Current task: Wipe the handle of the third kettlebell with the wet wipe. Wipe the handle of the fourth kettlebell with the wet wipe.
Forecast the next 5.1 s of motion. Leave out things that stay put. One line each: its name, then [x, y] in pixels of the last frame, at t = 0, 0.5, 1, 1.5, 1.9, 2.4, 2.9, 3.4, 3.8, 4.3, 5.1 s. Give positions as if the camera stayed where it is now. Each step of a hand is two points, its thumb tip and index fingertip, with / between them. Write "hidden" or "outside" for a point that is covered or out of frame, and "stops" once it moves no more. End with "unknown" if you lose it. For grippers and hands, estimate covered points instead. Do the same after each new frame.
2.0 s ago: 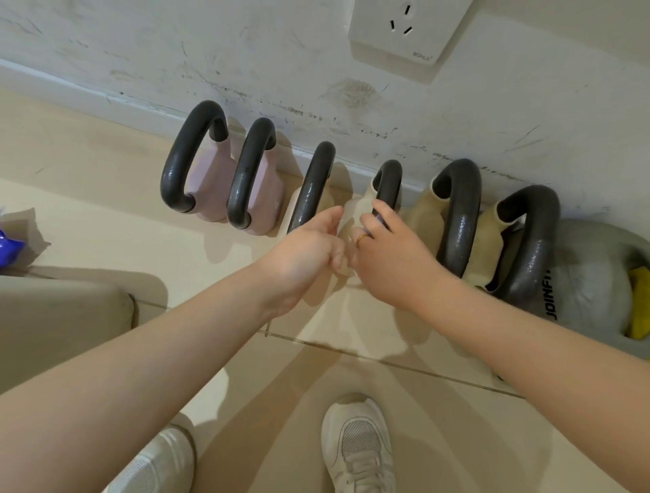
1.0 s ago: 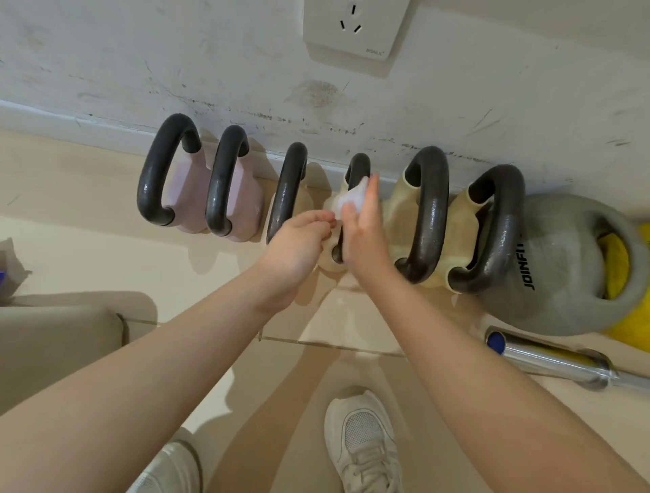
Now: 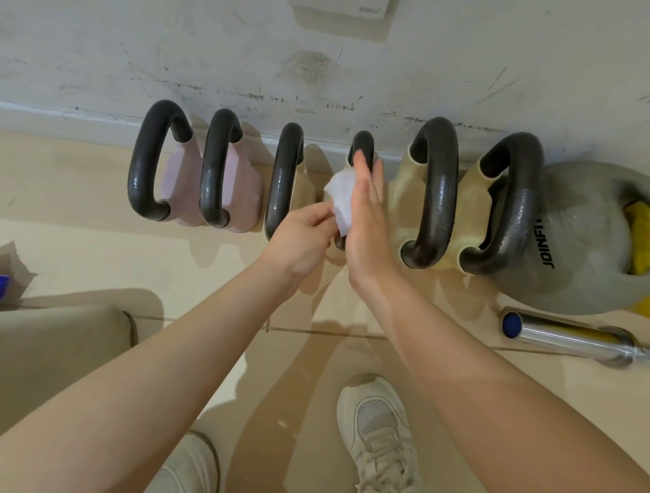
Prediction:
white wet wipe: [340, 195] [350, 151] [349, 159] [359, 126] [371, 182] [485, 213] [463, 184] [455, 154] [450, 184] [429, 260] hidden
large beige kettlebell with black handle: [427, 199] [427, 199] [427, 199] [427, 199] [427, 199] [427, 199] [436, 199] [437, 199] [442, 199] [449, 203] [447, 218]
left hand: [340, 222]/[356, 225] [331, 223]/[352, 215] [350, 188]/[360, 194] [359, 191]/[362, 192] [358, 195]/[367, 184] [406, 193]/[417, 168] [444, 189]/[447, 181] [443, 195]/[447, 171] [442, 195]/[439, 165] [443, 192]/[429, 180] [379, 187]/[396, 206]
right hand: [357, 177]/[355, 150] [354, 145]/[367, 113] [349, 153]/[350, 143] [349, 135]/[357, 118] [371, 184]/[357, 165] [514, 208]/[482, 227] [476, 158]/[447, 157] [451, 130]/[437, 163] [450, 150]/[428, 183] [411, 263]/[414, 238] [403, 185]/[407, 192]

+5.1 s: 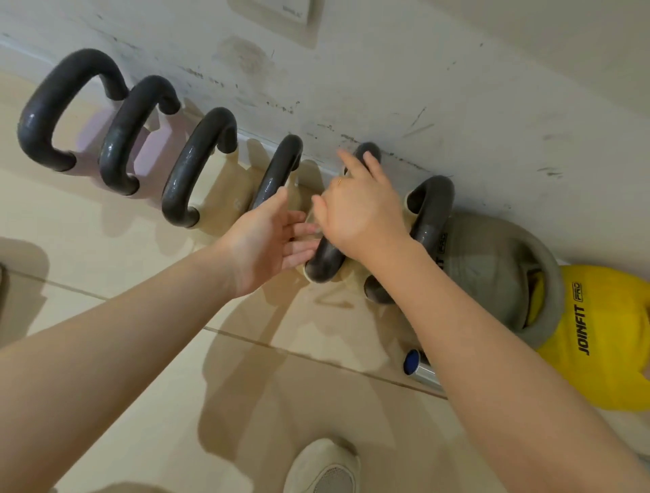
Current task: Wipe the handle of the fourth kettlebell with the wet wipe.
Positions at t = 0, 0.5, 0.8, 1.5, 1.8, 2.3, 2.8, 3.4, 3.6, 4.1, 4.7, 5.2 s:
white wet wipe: hidden hidden hidden hidden hidden [339, 164] [344, 161] [353, 208] [372, 183] [330, 196] [336, 254] [348, 287]
large beige kettlebell with black handle: [338, 232] [338, 215] [338, 215] [338, 215] [340, 221] [333, 233] [327, 233] [331, 222] [338, 218] [340, 215] [343, 213] [352, 201]
left hand: [290, 189]/[313, 216] [276, 188]/[300, 213] [279, 191]/[309, 217] [310, 186]/[337, 216] [328, 214]/[340, 223] [332, 270]/[347, 259] [325, 273]/[343, 259] [336, 246]/[346, 242] [342, 240]/[352, 238] [346, 226]/[350, 231] [323, 238]/[329, 244] [354, 244]/[356, 206]
right hand: [313, 193]/[326, 204] [321, 290]/[328, 256] [304, 273]/[307, 254] [335, 176]/[325, 165] [328, 170]/[332, 191] [336, 168]/[337, 190] [345, 146]/[330, 159] [360, 174]/[338, 184] [382, 165]/[345, 167] [370, 175]/[324, 194] [308, 258]/[347, 224] [358, 283]/[341, 267]

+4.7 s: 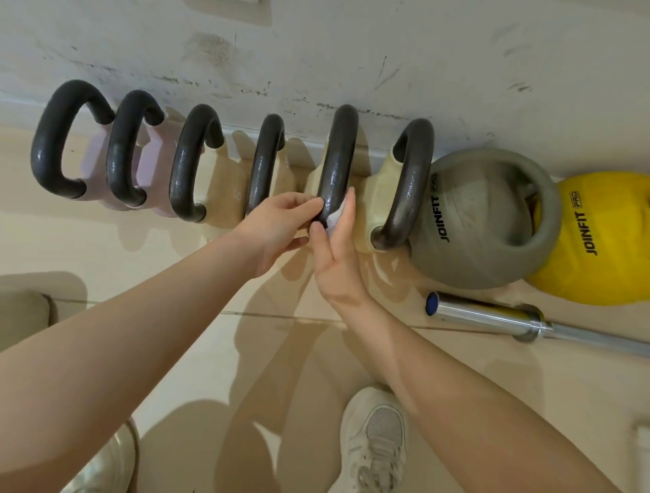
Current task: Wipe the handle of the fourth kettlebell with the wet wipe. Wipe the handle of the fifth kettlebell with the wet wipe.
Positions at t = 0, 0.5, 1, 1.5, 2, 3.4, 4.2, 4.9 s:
white wet wipe: [336, 215] [353, 241] [389, 206] [422, 202] [509, 174] [403, 198] [404, 219] [404, 238]
large beige kettlebell with black handle: [334, 177] [344, 163] stops
left hand: [321, 202]/[328, 209] [348, 197]/[343, 164] [383, 196]/[384, 199] [394, 173]/[413, 181] [401, 162]/[407, 166] [407, 156]/[411, 173] [411, 197]/[414, 183] [412, 199]/[416, 184]
right hand: [311, 224]/[341, 186] [362, 235]/[342, 224] [389, 223]/[389, 191] [446, 189]/[421, 191] [498, 163]/[495, 171] [415, 176]/[388, 199] [389, 227]/[414, 202] [410, 234]/[407, 210]

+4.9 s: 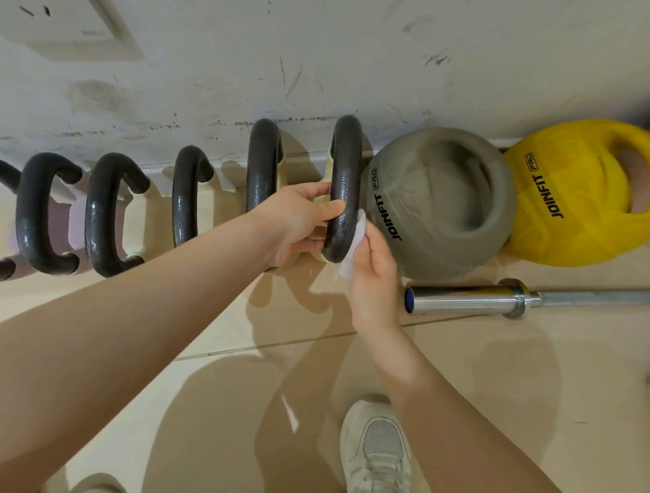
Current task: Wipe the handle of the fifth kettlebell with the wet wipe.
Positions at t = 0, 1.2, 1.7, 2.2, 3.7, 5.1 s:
white wet wipe: [353, 244] hidden hidden [336, 220] [318, 168] [351, 186]
large beige kettlebell with black handle: [342, 193] [337, 184] [337, 184] [337, 184] [329, 224] [333, 224]
left hand: [347, 204]/[351, 186] [275, 146]/[303, 155] [257, 151]/[292, 173] [292, 159]/[320, 188] [350, 248]/[351, 230] [353, 251]/[352, 229]
right hand: [357, 239]/[351, 214] [338, 256]/[340, 241] [334, 266]/[320, 246] [339, 218]/[336, 173] [328, 140]/[310, 174] [348, 142]/[324, 177]

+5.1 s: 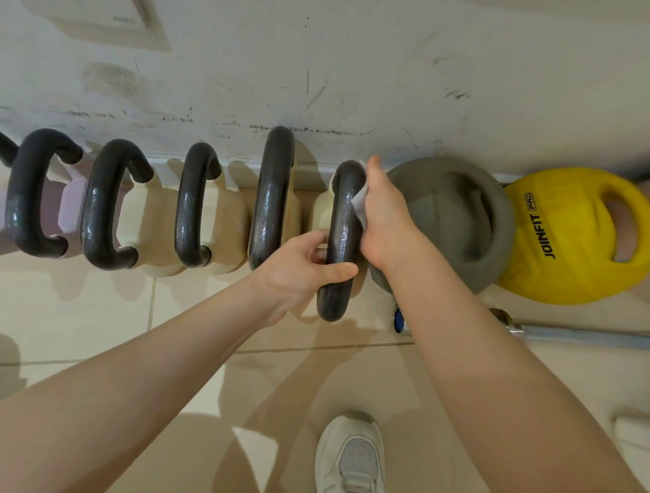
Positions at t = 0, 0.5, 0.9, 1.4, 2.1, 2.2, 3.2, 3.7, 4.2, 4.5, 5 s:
white wet wipe: [360, 203] [350, 208] [359, 203] [368, 191] [368, 190] [373, 207] [379, 207] [294, 181] [244, 230] [294, 341] [346, 270]
large beige kettlebell with black handle: [340, 241] [338, 238] [344, 233] [344, 227] [347, 207] [350, 204] [347, 209] stops
left hand: [356, 269]/[357, 247] [354, 259]/[358, 241] [362, 255]/[364, 233] [359, 244]/[363, 233] [366, 205]/[367, 209] [358, 219]/[364, 214] [291, 225]/[277, 242] [237, 215]/[256, 202] [192, 213]/[235, 214] [224, 228]/[249, 224] [333, 250]/[360, 266]
right hand: [362, 160]/[333, 190] [380, 160]/[333, 192] [393, 159]/[328, 188] [392, 155]/[344, 178] [367, 187]/[362, 168] [360, 221]/[370, 191] [337, 248]/[373, 203] [319, 234]/[306, 195] [270, 273]/[252, 255] [290, 291]/[285, 293] [337, 273]/[341, 246]

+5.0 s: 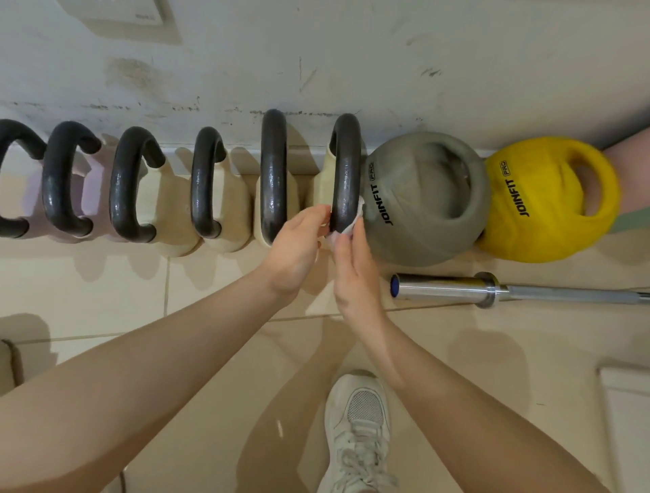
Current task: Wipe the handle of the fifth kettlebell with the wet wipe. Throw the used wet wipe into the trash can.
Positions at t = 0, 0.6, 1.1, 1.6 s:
white wet wipe: [343, 230] [332, 224] [345, 274] outside
left hand: [331, 208]/[355, 221] [315, 202]/[336, 214] [337, 207]/[353, 209] outside
right hand: [336, 230]/[338, 211] [341, 257]/[328, 236] [368, 259]/[342, 253] outside

